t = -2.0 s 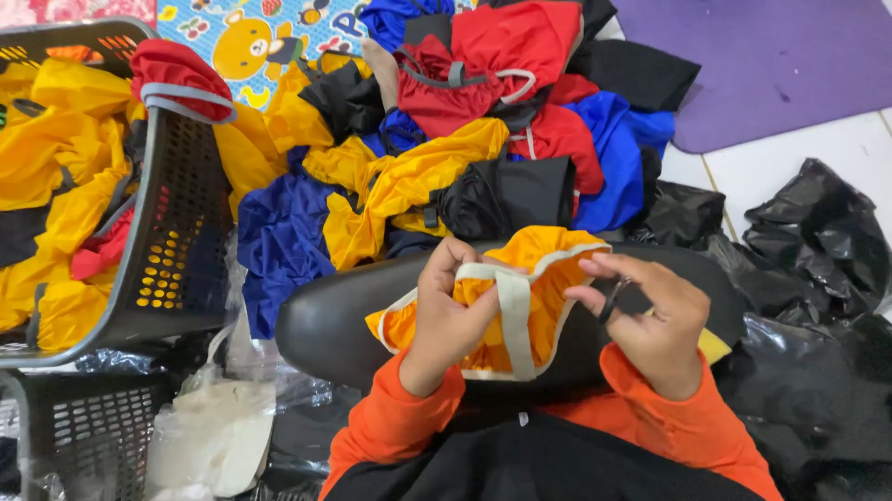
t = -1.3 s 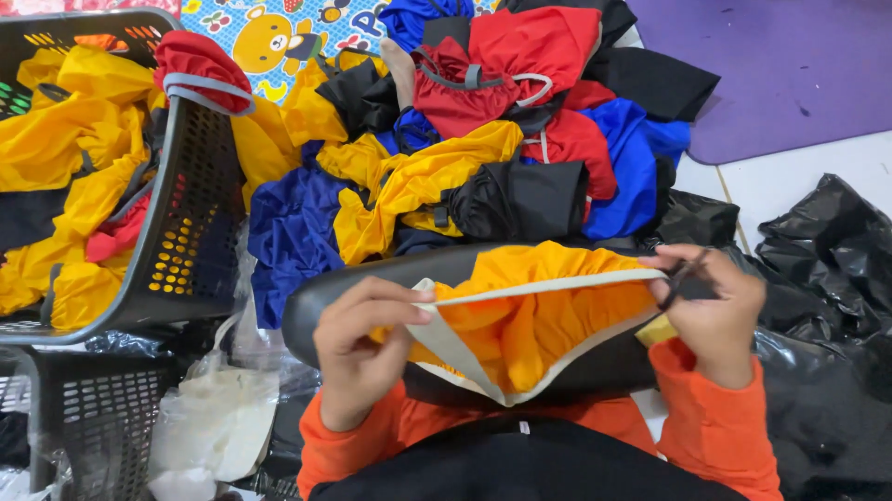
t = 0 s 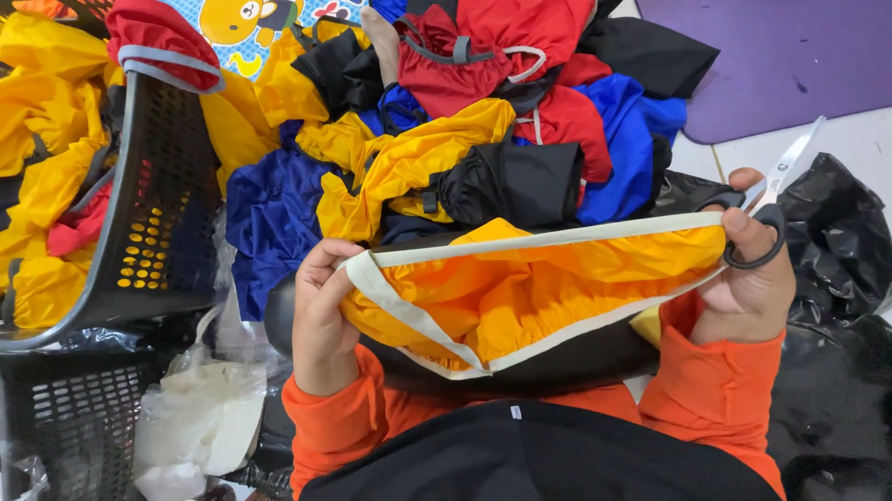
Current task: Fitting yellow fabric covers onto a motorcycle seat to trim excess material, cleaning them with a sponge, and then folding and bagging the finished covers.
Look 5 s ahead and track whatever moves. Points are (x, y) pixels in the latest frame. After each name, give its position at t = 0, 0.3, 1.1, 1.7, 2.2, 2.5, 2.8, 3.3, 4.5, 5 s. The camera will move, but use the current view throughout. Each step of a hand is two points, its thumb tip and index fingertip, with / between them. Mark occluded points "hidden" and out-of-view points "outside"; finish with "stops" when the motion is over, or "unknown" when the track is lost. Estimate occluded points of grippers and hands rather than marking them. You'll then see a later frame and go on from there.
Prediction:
yellow fabric cover with pale elastic trim: (530, 292) (494, 302) (457, 275) (436, 273) (469, 272) (479, 257) (479, 241) (474, 241) (477, 231) (477, 240)
black-handled scissors: (761, 206) (658, 291) (755, 291) (516, 244) (647, 218) (523, 201) (553, 157) (584, 169) (586, 158) (562, 165)
left hand: (355, 269)/(355, 254) (395, 285)/(414, 249) (349, 346)/(361, 352) (315, 303)/(326, 315) (331, 284)/(322, 281) (491, 243)/(483, 193) (492, 203)/(485, 208) (439, 210)/(446, 203) (409, 191)/(424, 183) (453, 199)/(440, 147)
right hand: (730, 221)/(738, 179) (606, 295)/(630, 255) (684, 288)/(738, 265) (504, 243)/(505, 224) (625, 241)/(628, 198) (505, 229)/(506, 194) (534, 187)/(536, 160) (573, 200)/(573, 164) (566, 191)/(571, 157) (539, 193)/(550, 169)

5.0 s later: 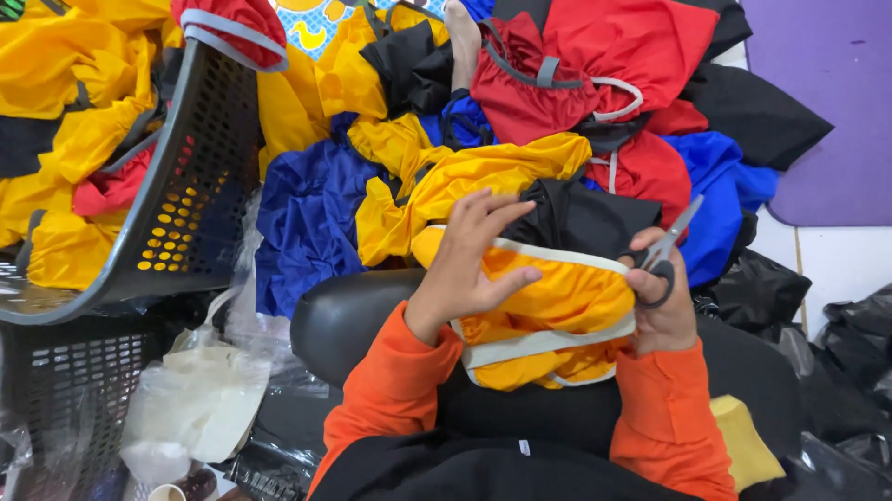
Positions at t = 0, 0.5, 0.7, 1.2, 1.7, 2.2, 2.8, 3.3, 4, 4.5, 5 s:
yellow fabric cover with pale elastic trim: (541, 309) (543, 323) (544, 329) (629, 480) (618, 478) (516, 418) (525, 424) (585, 404) (590, 400) (588, 402) (574, 398)
black-handled scissors: (659, 255) (627, 296) (643, 312) (764, 388) outside (706, 365) (782, 378) (863, 379) (852, 389) (832, 387) (814, 375)
left hand: (541, 284)/(537, 220) (542, 287)/(550, 279) (517, 296)/(521, 294) (398, 492)/outside outside (571, 408)/(592, 368) (512, 413)/(511, 372) (500, 384)/(513, 360) (496, 339)/(504, 355) (518, 349)/(522, 339) (542, 371)/(534, 361)
right hand: (626, 280)/(641, 252) (585, 312)/(604, 272) (612, 305)/(630, 278) unknown

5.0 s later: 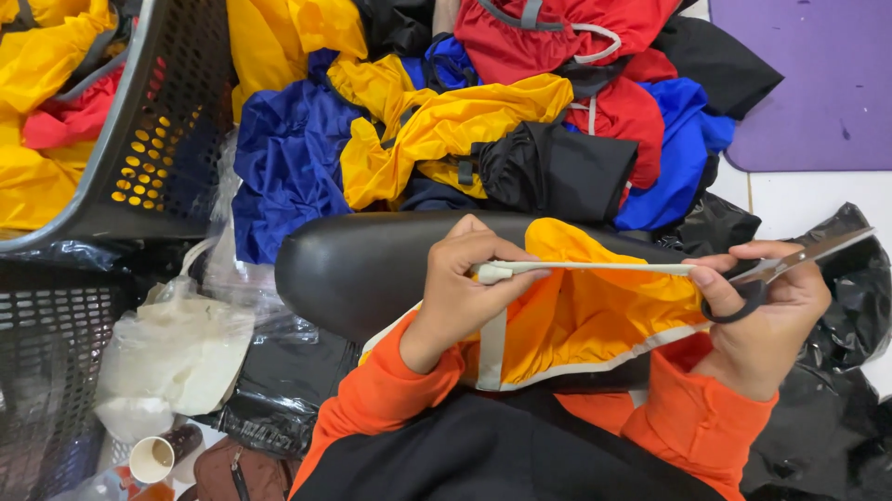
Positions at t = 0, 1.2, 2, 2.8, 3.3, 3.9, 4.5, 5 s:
yellow fabric cover with pale elastic trim: (564, 306) (573, 310) (558, 308) (549, 289) (542, 299) (549, 290) stops
black-handled scissors: (767, 271) (799, 310) (681, 332) (660, 304) (622, 320) (603, 358) (591, 360) (576, 356)
left hand: (539, 277)/(533, 266) (525, 305)/(519, 317) (533, 293)/(532, 310) (584, 361)/(570, 374) (539, 272)/(561, 287) (538, 299)/(559, 299) (537, 306)/(558, 305) (535, 305)/(554, 304)
right hand: (698, 279)/(744, 256) (729, 298)/(795, 287) (623, 346)/(667, 293) (637, 274)/(666, 270) (600, 292)/(619, 290) (641, 387)/(574, 384) (631, 386)/(567, 391) (613, 378)/(558, 380)

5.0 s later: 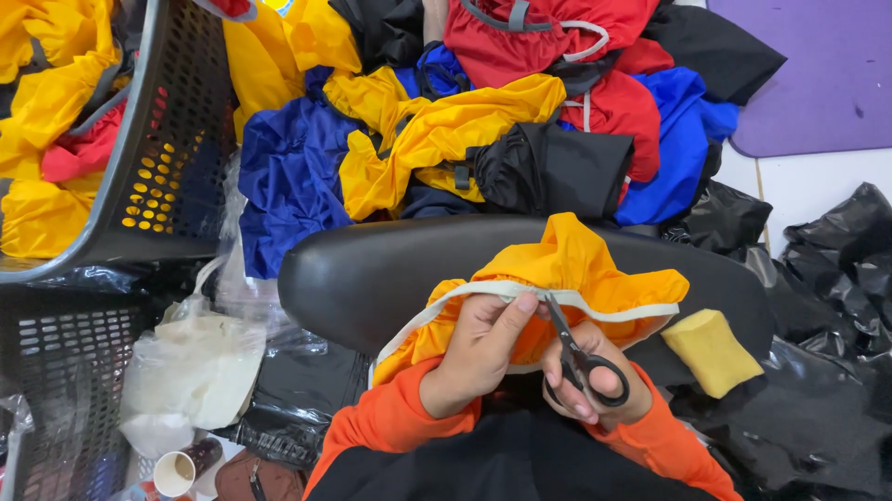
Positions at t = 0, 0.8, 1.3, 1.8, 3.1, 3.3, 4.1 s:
yellow fabric cover with pale elastic trim: (537, 289) (537, 292) (515, 286) (500, 292) (546, 302) (549, 303) (562, 317)
black-handled scissors: (573, 352) (625, 384) (657, 337) (637, 313) (666, 311) (674, 316) (716, 312)
left hand: (529, 304)/(548, 302) (514, 294)/(537, 287) (491, 275)/(487, 242) (539, 293)/(540, 243) (506, 271)/(499, 289) (499, 263)/(495, 282) (469, 245)/(468, 255)
right hand: (609, 372)/(557, 378) (639, 446)/(585, 388) (600, 318)/(639, 296) (587, 323)/(603, 296) (614, 315)/(640, 268) (624, 319)/(650, 270) (672, 338)/(682, 277)

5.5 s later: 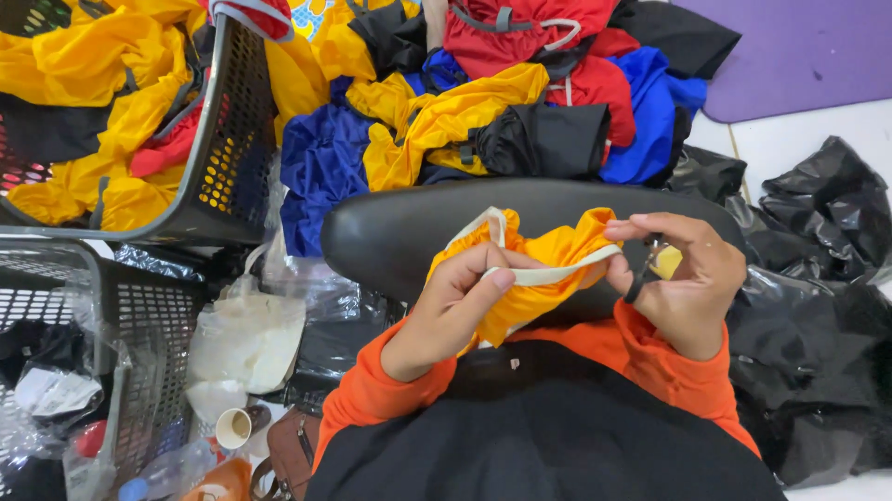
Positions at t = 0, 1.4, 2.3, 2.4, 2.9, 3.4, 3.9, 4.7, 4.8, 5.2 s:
yellow fabric cover with pale elastic trim: (530, 271) (556, 295) (536, 278) (544, 271) (552, 298) (547, 290) (542, 289) (526, 275) (538, 271) (546, 275)
black-handled scissors: (649, 262) (765, 247) (600, 278) (618, 254) (697, 285) (696, 275) (693, 253) (631, 260) (624, 275) (640, 269)
left hand: (505, 279)/(499, 297) (462, 279)/(456, 293) (543, 281)/(532, 275) (526, 279)/(507, 281) (470, 272)/(457, 269) (451, 259)/(440, 257) (454, 253)/(441, 255) (600, 316)/(557, 253) (611, 311)/(557, 286) (573, 279)/(558, 276)
right hand: (611, 261)/(641, 222) (721, 279)/(718, 230) (580, 257)/(583, 236) (593, 241)/(606, 218) (647, 299)/(656, 259) (649, 290)/(656, 246) (645, 272)/(665, 227) (582, 280)/(598, 233) (575, 293)/(588, 232) (594, 294)/(599, 225)

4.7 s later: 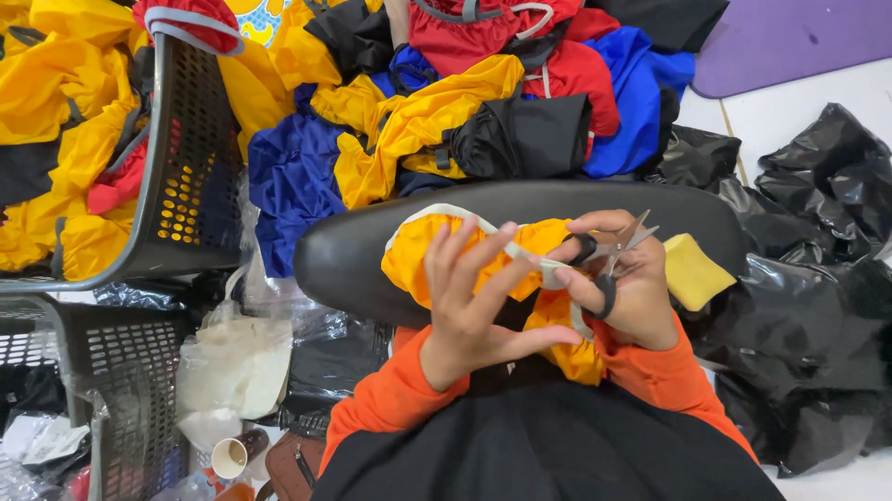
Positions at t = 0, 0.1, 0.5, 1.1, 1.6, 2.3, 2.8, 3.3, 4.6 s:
yellow fabric cover with pale elastic trim: (502, 278) (512, 276) (522, 279) (520, 283) (518, 285) (509, 259) (500, 248) (496, 245) (486, 240)
black-handled scissors: (609, 256) (602, 272) (619, 265) (621, 259) (626, 257) (608, 318) (543, 298) (536, 292) (537, 288)
left hand: (578, 323)/(527, 261) (590, 316)/(531, 294) (550, 281)/(533, 279) (531, 277)/(525, 297) (537, 290)/(534, 258) (516, 276)/(520, 262) (508, 277)/(501, 262) (511, 274)/(505, 265) (515, 272)/(511, 268)
right hand: (559, 280)/(573, 229) (553, 294)/(563, 228) (572, 295)/(573, 221) (575, 278)/(584, 211) (573, 275)/(588, 216) (555, 347)/(570, 280) (522, 302)/(534, 282) (517, 293)/(528, 273) (515, 287)/(534, 269)

